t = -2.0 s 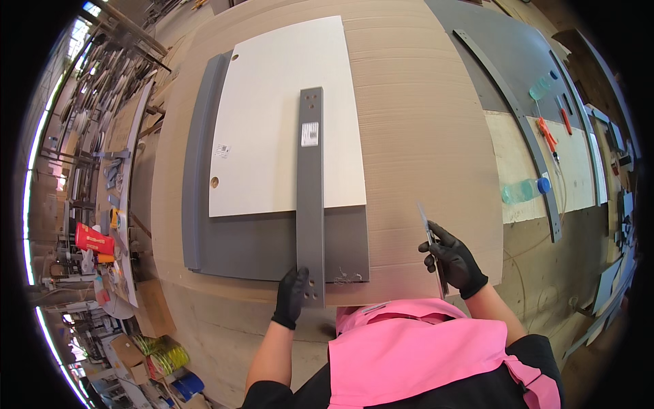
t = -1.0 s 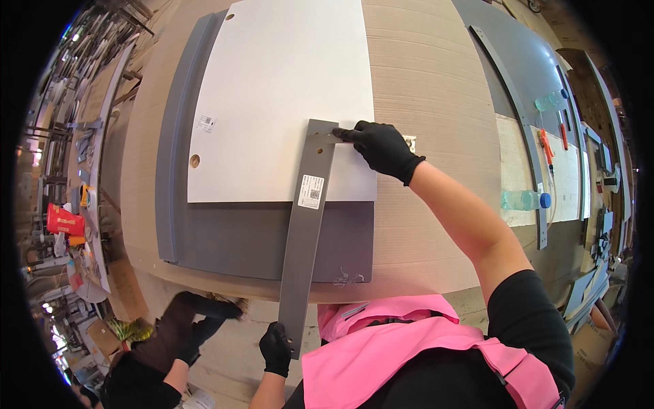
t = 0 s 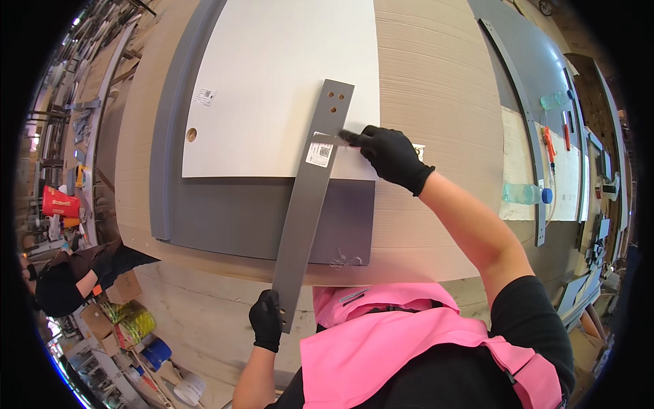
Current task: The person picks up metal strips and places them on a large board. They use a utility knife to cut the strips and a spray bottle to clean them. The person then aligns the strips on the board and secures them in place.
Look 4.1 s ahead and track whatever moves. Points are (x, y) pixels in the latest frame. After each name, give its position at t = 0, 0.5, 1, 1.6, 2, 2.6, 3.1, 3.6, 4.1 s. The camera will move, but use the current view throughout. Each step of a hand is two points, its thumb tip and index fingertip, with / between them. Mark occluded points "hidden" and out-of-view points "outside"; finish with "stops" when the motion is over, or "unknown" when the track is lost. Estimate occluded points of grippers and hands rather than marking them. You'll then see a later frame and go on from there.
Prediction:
gray strip with drilled holes and label: (306, 207) (314, 183) (330, 161) (345, 154) (343, 122) (349, 111) stops
metal utility knife: (366, 144) (353, 184) (354, 197) (347, 248) (403, 217) (391, 222) (403, 244) (383, 247) (365, 250)
left hand: (271, 292)/(276, 295) (276, 265)/(279, 269) (288, 231)/(292, 237) (304, 210)/(308, 222) (322, 188)/(329, 199) (337, 179)/(345, 191) (341, 180)/(341, 190) (373, 158)/(386, 132) (370, 156)/(386, 132)
right hand: (366, 151)/(341, 138) (354, 183)/(325, 177) (360, 203)/(328, 200) (342, 257)/(316, 256) (408, 233)/(389, 214) (399, 225)/(368, 219) (405, 259)/(393, 233) (385, 258)/(383, 227) (365, 257)/(363, 227)

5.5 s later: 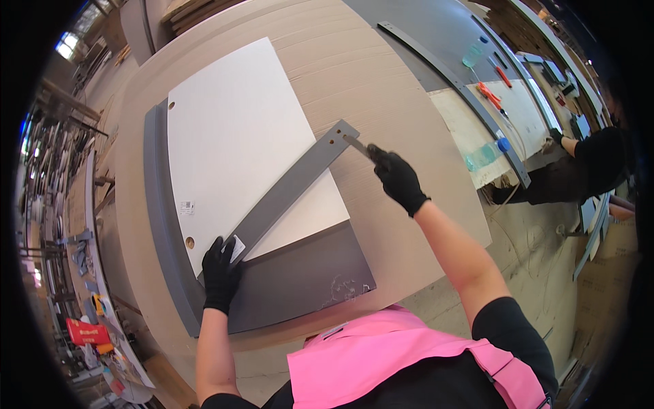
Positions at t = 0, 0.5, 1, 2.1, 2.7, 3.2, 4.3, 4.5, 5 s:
gray strip with drilled holes and label: (284, 192) (284, 200) (292, 187) (272, 161) (265, 151) (268, 154) stops
metal utility knife: (374, 158) (329, 178) (303, 216) (369, 209) (309, 218) (315, 251) (312, 275) (321, 267) (373, 256)
left hand: (241, 264)/(232, 237) (246, 269)/(238, 244) (244, 242)/(256, 227) (297, 233)/(271, 204) (277, 222)/(270, 188) (285, 221)/(272, 188) (298, 215)/(281, 181) (298, 216)/(282, 182) (274, 200)/(302, 184)
right hand: (379, 165)/(369, 148) (334, 181)/(312, 171) (312, 217)/(286, 211) (369, 217)/(366, 190) (314, 224)/(291, 222) (320, 252)/(293, 241) (313, 277)/(296, 262) (325, 269)/(306, 254) (372, 260)/(371, 233)

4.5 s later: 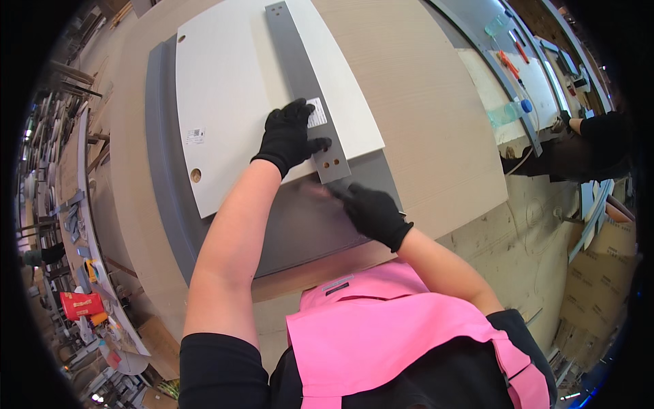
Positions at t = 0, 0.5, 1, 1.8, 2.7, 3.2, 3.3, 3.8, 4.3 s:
gray strip with drilled holes and label: (301, 78) (300, 78) (308, 87) (310, 102) (311, 115) (313, 121) (313, 121) (313, 125) (320, 124)
metal utility knife: (349, 199) (405, 191) (433, 167) (415, 158) (393, 151) (395, 141) (370, 147) (386, 137) (370, 138)
left hand: (325, 145)/(308, 108) (299, 126)/(331, 111) (352, 135)/(368, 103) (354, 134)/(367, 102) (319, 135)/(325, 100) (328, 138)/(331, 102) (328, 138)/(331, 102) (292, 145)/(290, 109) (304, 146)/(299, 109)
right hand: (353, 203)/(334, 185) (405, 195)/(404, 167) (428, 176)/(432, 153) (409, 168)/(412, 144) (396, 159)/(395, 134) (390, 155)/(385, 129) (382, 156)/(371, 130) (387, 148)/(374, 123) (378, 145)/(363, 122)

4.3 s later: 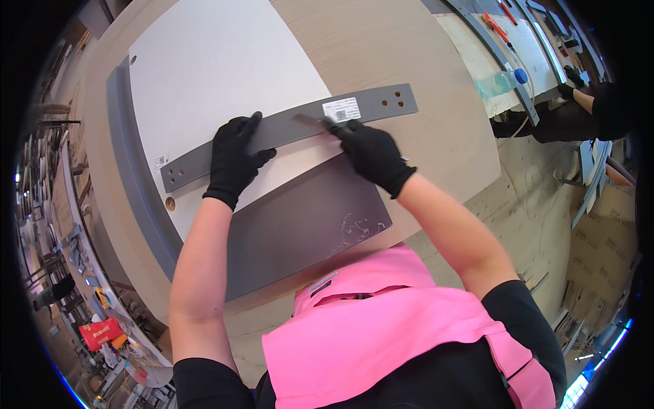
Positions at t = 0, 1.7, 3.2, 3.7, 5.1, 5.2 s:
gray strip with drilled holes and label: (286, 127) (298, 127) (294, 134) (293, 134) (287, 141) (288, 137)
metal utility knife: (342, 134) (276, 172) (366, 115) (310, 156) (236, 237) (249, 242)
left hand: (272, 153)/(260, 115) (216, 172)/(216, 170) (213, 196)/(213, 198) (220, 188)/(219, 190) (223, 184)/(226, 185) (222, 183)/(226, 183)
right hand: (353, 141)/(332, 118) (281, 183)/(253, 171) (363, 118)/(343, 104) (311, 161)/(287, 145) (244, 237)/(220, 229) (247, 245)/(225, 239)

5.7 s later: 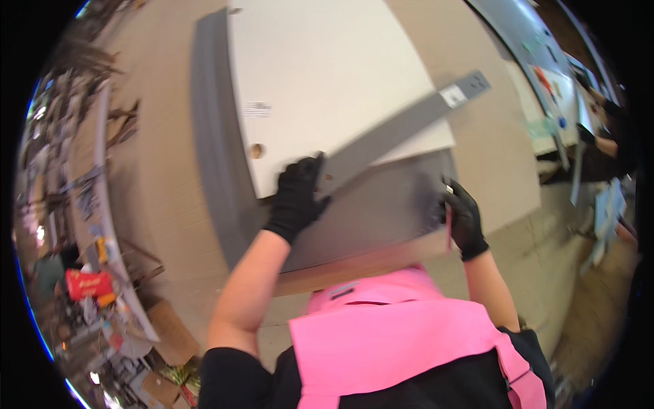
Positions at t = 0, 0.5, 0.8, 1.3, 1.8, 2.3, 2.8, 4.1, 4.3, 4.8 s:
gray strip with drilled holes and label: (401, 128) (349, 101) (372, 68) outside (57, 196) (359, 159) (276, 166) (222, 75) stops
metal utility knife: (449, 210) (385, 141) (385, 141) (385, 141) (385, 141) (385, 141) (385, 141) (385, 141) (385, 141) (377, 134)
left hand: (329, 198)/(322, 154) (338, 227)/(320, 198) (339, 223)/(296, 186) (337, 180)/(250, 139) (81, 204)/(71, 180) (297, 228)/(267, 179) (224, 261)/(200, 239) (212, 127)/(200, 124) (212, 126)/(200, 125) (209, 125)/(192, 121)
right hand: (446, 194)/(440, 178) (412, 126)/(409, 110) (421, 13)/outside (321, 126)/(310, 96) (384, 195)/(373, 188) (414, 119)/(364, 74) (546, 63)/(537, 48) (420, 87)/(428, 79) (416, 85)/(426, 75) (375, 161)/(387, 126)

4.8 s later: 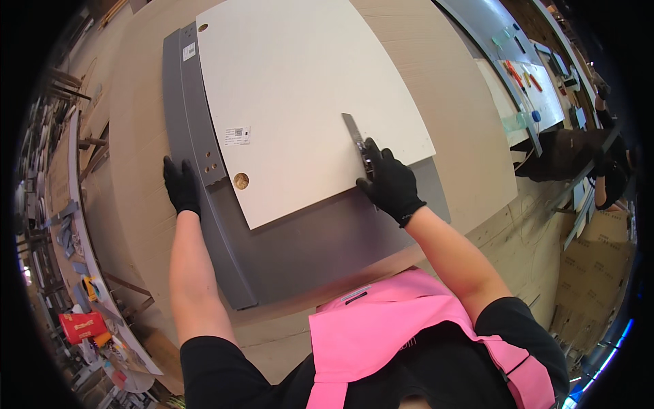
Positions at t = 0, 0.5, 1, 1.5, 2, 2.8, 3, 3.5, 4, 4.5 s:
metal utility knife: (364, 155) (461, 190) (538, 253) (524, 252) (510, 237) (505, 243) (508, 242) (496, 254) (384, 325) (421, 307)
left hand: (185, 159)/(167, 155) (284, 253)/(253, 247) (485, 251)/(492, 232) (447, 180)/(440, 161) (378, 102)/(363, 78) (413, 238)/(408, 219) (442, 261)/(437, 247) (402, 295)/(396, 281) (284, 360)/(283, 359) (311, 344)/(312, 339)
right hand: (364, 184)/(373, 146) (454, 198)/(448, 185) (535, 252)/(533, 248) (524, 249)/(519, 255) (507, 235)/(502, 243) (507, 231)/(504, 234) (507, 234)/(503, 239) (489, 255)/(483, 259) (380, 329)/(381, 328) (414, 320)/(420, 315)

